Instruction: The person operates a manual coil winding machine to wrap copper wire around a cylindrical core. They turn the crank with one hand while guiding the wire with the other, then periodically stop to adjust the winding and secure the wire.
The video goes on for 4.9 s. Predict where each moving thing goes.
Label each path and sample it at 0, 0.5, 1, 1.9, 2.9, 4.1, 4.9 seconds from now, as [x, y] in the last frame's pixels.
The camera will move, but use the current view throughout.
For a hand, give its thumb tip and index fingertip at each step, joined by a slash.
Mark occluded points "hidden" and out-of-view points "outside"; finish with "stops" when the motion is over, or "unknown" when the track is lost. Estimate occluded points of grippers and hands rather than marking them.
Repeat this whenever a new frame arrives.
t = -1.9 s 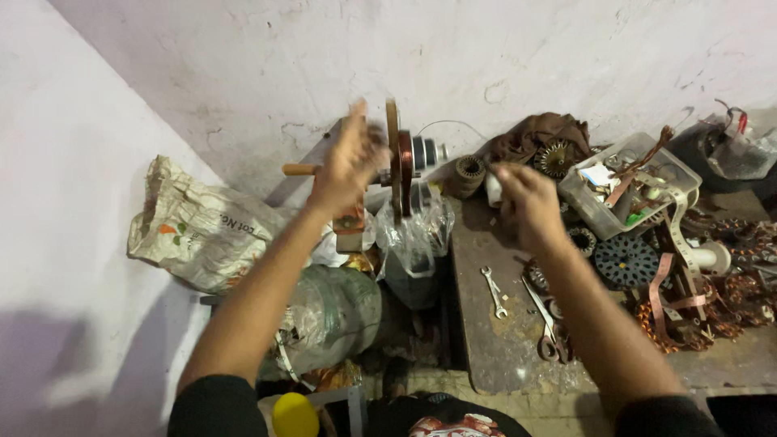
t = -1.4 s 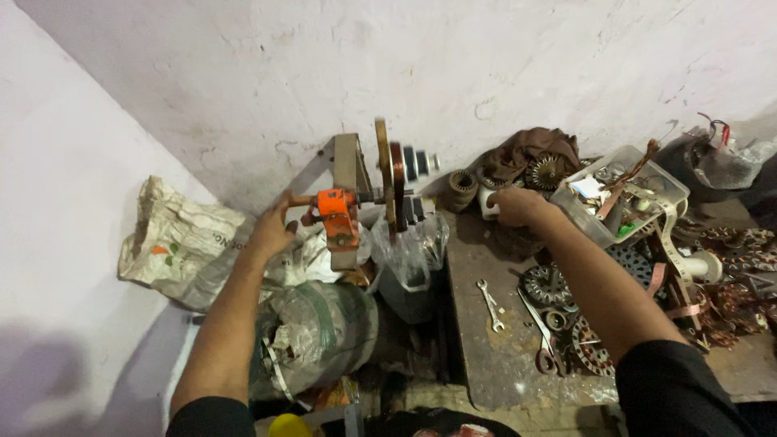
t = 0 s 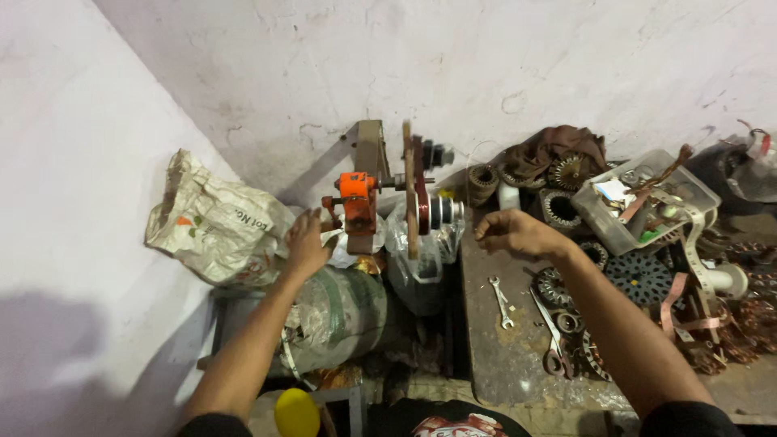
orange crank with wooden handle: [325, 221] [328, 238] stops
thin copper wire strand: [472, 231] [472, 211] [467, 199] [490, 311] [492, 321] [446, 319] [437, 289]
left hand: [335, 234]/[317, 208] [461, 285]/[450, 249] [442, 249]/[403, 221] [459, 302]/[462, 287] [449, 398]/[457, 407] [443, 292]/[454, 284] [407, 256]/[416, 256]
right hand: [483, 246]/[478, 241] [484, 228]/[475, 216] [481, 207]/[473, 199] [515, 286]/[504, 269] [520, 307]/[511, 300] [462, 380]/[450, 367] [450, 319]/[446, 295]

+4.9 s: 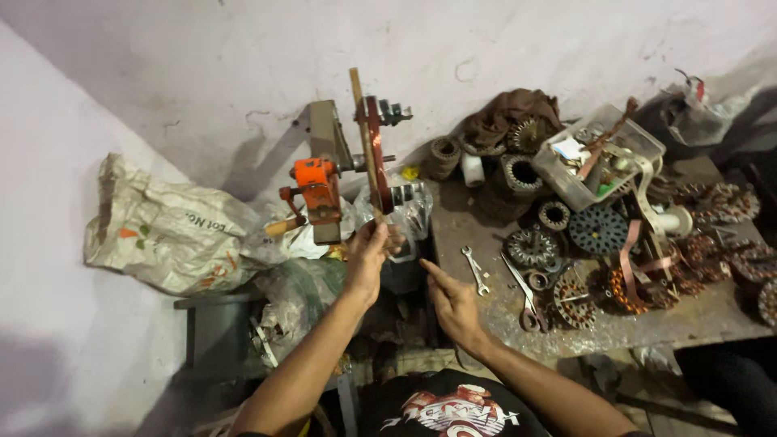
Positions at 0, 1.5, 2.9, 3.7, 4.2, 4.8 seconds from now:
orange crank with wooden handle: [291, 223] [293, 223] [270, 173] [283, 153] [288, 190] [300, 224]
wooden coil former with copper windings: [375, 152] [387, 169] [396, 159] [398, 168] [397, 179] [388, 157]
left hand: [381, 224]/[390, 223] [320, 235]/[274, 191] [254, 185]/[272, 191] [280, 158]/[288, 152] [305, 194]/[304, 193] [317, 237]/[303, 233]

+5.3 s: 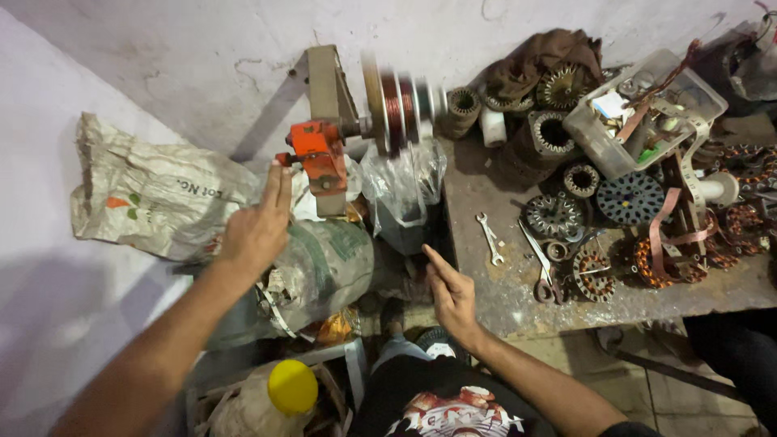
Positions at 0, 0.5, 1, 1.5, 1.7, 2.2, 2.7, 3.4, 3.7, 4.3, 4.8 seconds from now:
orange crank with wooden handle: [279, 176] [265, 155] [280, 113] [286, 155] [294, 169] [294, 195] [291, 199] [292, 209] stops
wooden coil former with copper windings: [397, 112] [408, 133] [409, 144] [402, 120] [397, 127] [396, 124] [391, 121] [394, 126] [391, 122] [389, 119] [381, 129]
thin copper wire strand: [422, 240] [425, 239] [426, 238] [426, 233] [425, 233] [418, 220] [414, 218] [411, 248] [407, 254] [415, 217] [451, 244]
left hand: [272, 222]/[279, 170] [249, 178]/[282, 167] [269, 126]/[284, 125] [311, 152]/[309, 157] [312, 172]/[303, 171] [301, 203]/[294, 201] [301, 216]/[287, 193] [421, 210]/[397, 189] [401, 153]/[388, 147] [413, 204]/[394, 194] [405, 207]/[397, 206]
right hand: [432, 271]/[427, 246] [435, 269]/[430, 245] [438, 269]/[431, 244] [438, 267]/[431, 240] [439, 266]/[432, 237] [428, 252]/[423, 227] [421, 243]/[414, 226] [411, 262]/[407, 250] [417, 270]/[410, 254] [423, 247]/[419, 222] [459, 256]/[452, 246]

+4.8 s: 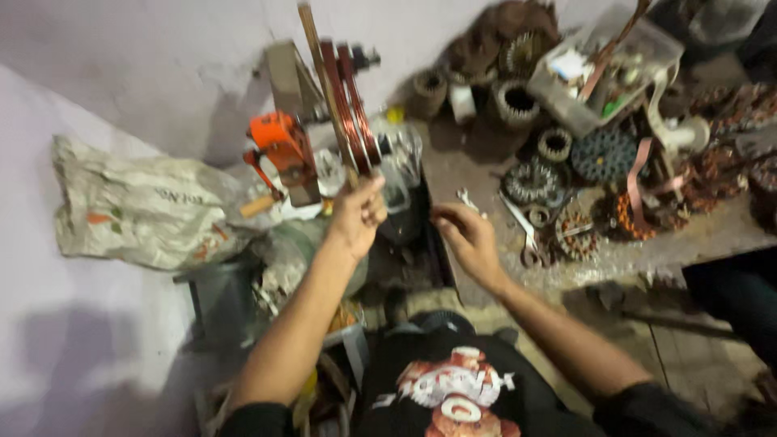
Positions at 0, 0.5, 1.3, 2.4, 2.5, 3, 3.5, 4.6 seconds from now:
orange crank with wooden handle: [267, 200] [267, 200] [267, 200] [263, 162] [261, 161] [239, 164] [229, 118] [264, 148]
wooden coil former with copper windings: [345, 107] [361, 114] [352, 107] [356, 94] [360, 108] [356, 93] [369, 111] [368, 110]
thin copper wire strand: [429, 212] [402, 229] [367, 186] [404, 210] [401, 211] stops
left hand: [379, 181]/[372, 182] [387, 184]/[380, 182] [351, 173]/[375, 173] [267, 204]/[263, 153] [268, 209]/[263, 151] [240, 191]/[259, 148] [210, 132]/[250, 136] [277, 147]/[276, 149]
right hand: [438, 223]/[430, 214] [403, 225]/[405, 236] [374, 187]/[371, 185] [416, 235]/[408, 215] stops

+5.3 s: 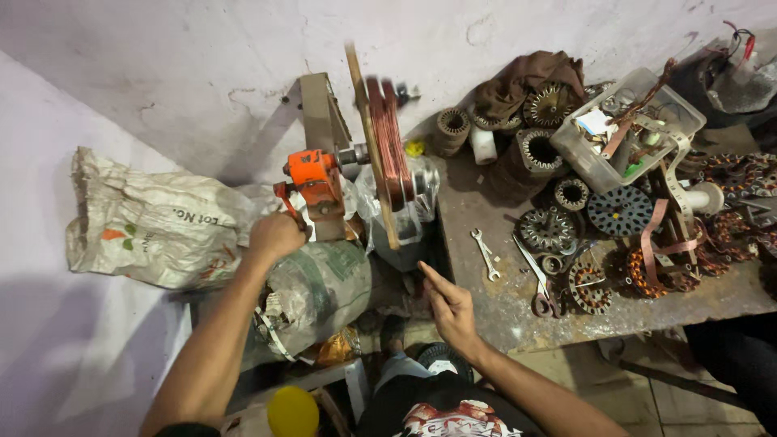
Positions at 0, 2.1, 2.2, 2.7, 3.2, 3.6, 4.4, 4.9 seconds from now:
orange crank with wooden handle: [293, 218] [236, 167] stops
wooden coil former with copper windings: [384, 143] [380, 145] [379, 146] [392, 155] [396, 168] [402, 165] [401, 171] [408, 168]
thin copper wire strand: [418, 257] [402, 245] [401, 263] [417, 270] [429, 261] [453, 269] [441, 230] [417, 246]
left hand: [305, 233]/[296, 229] [350, 235]/[302, 163] [384, 231]/[372, 209] [388, 209]/[396, 200] [376, 197]/[391, 211] [370, 192]/[395, 198] stops
right hand: [428, 288]/[421, 265] [417, 271]/[407, 248] [420, 289]/[408, 267] [425, 279]/[418, 272] [451, 257]/[431, 259] [466, 280]/[452, 272] [450, 232]/[437, 233] [422, 248]/[416, 238]

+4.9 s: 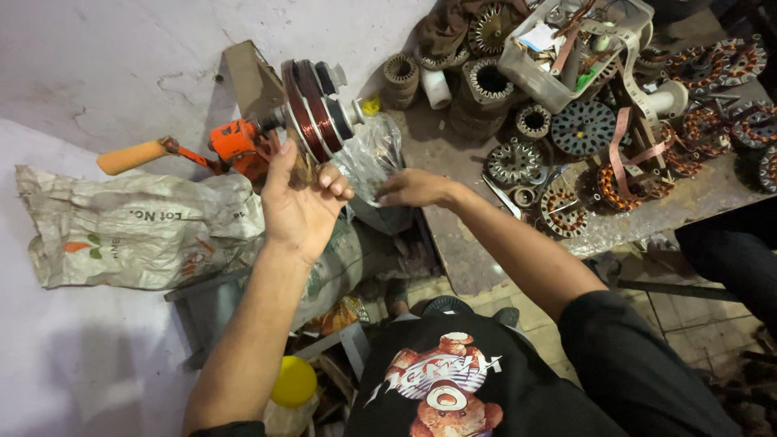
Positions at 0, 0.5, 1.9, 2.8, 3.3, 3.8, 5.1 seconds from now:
wooden coil former with copper windings: [313, 109] [314, 113] [329, 106] [329, 106] [313, 111] stops
thin copper wire strand: [376, 197] [454, 227] [415, 278] [417, 212] [388, 219] [393, 204] [359, 163]
left hand: [285, 145]/[317, 145] [285, 145]/[317, 149] [280, 127]/[315, 131] [284, 127]/[314, 138] [276, 135]/[306, 137] [279, 141]/[298, 159] [340, 174]/[315, 158]
right hand: [380, 198]/[375, 190] [456, 233]/[459, 220] [423, 291]/[414, 282] [430, 227]/[423, 212] [399, 226]/[391, 219] [409, 198]/[405, 192] [370, 175]/[368, 164]

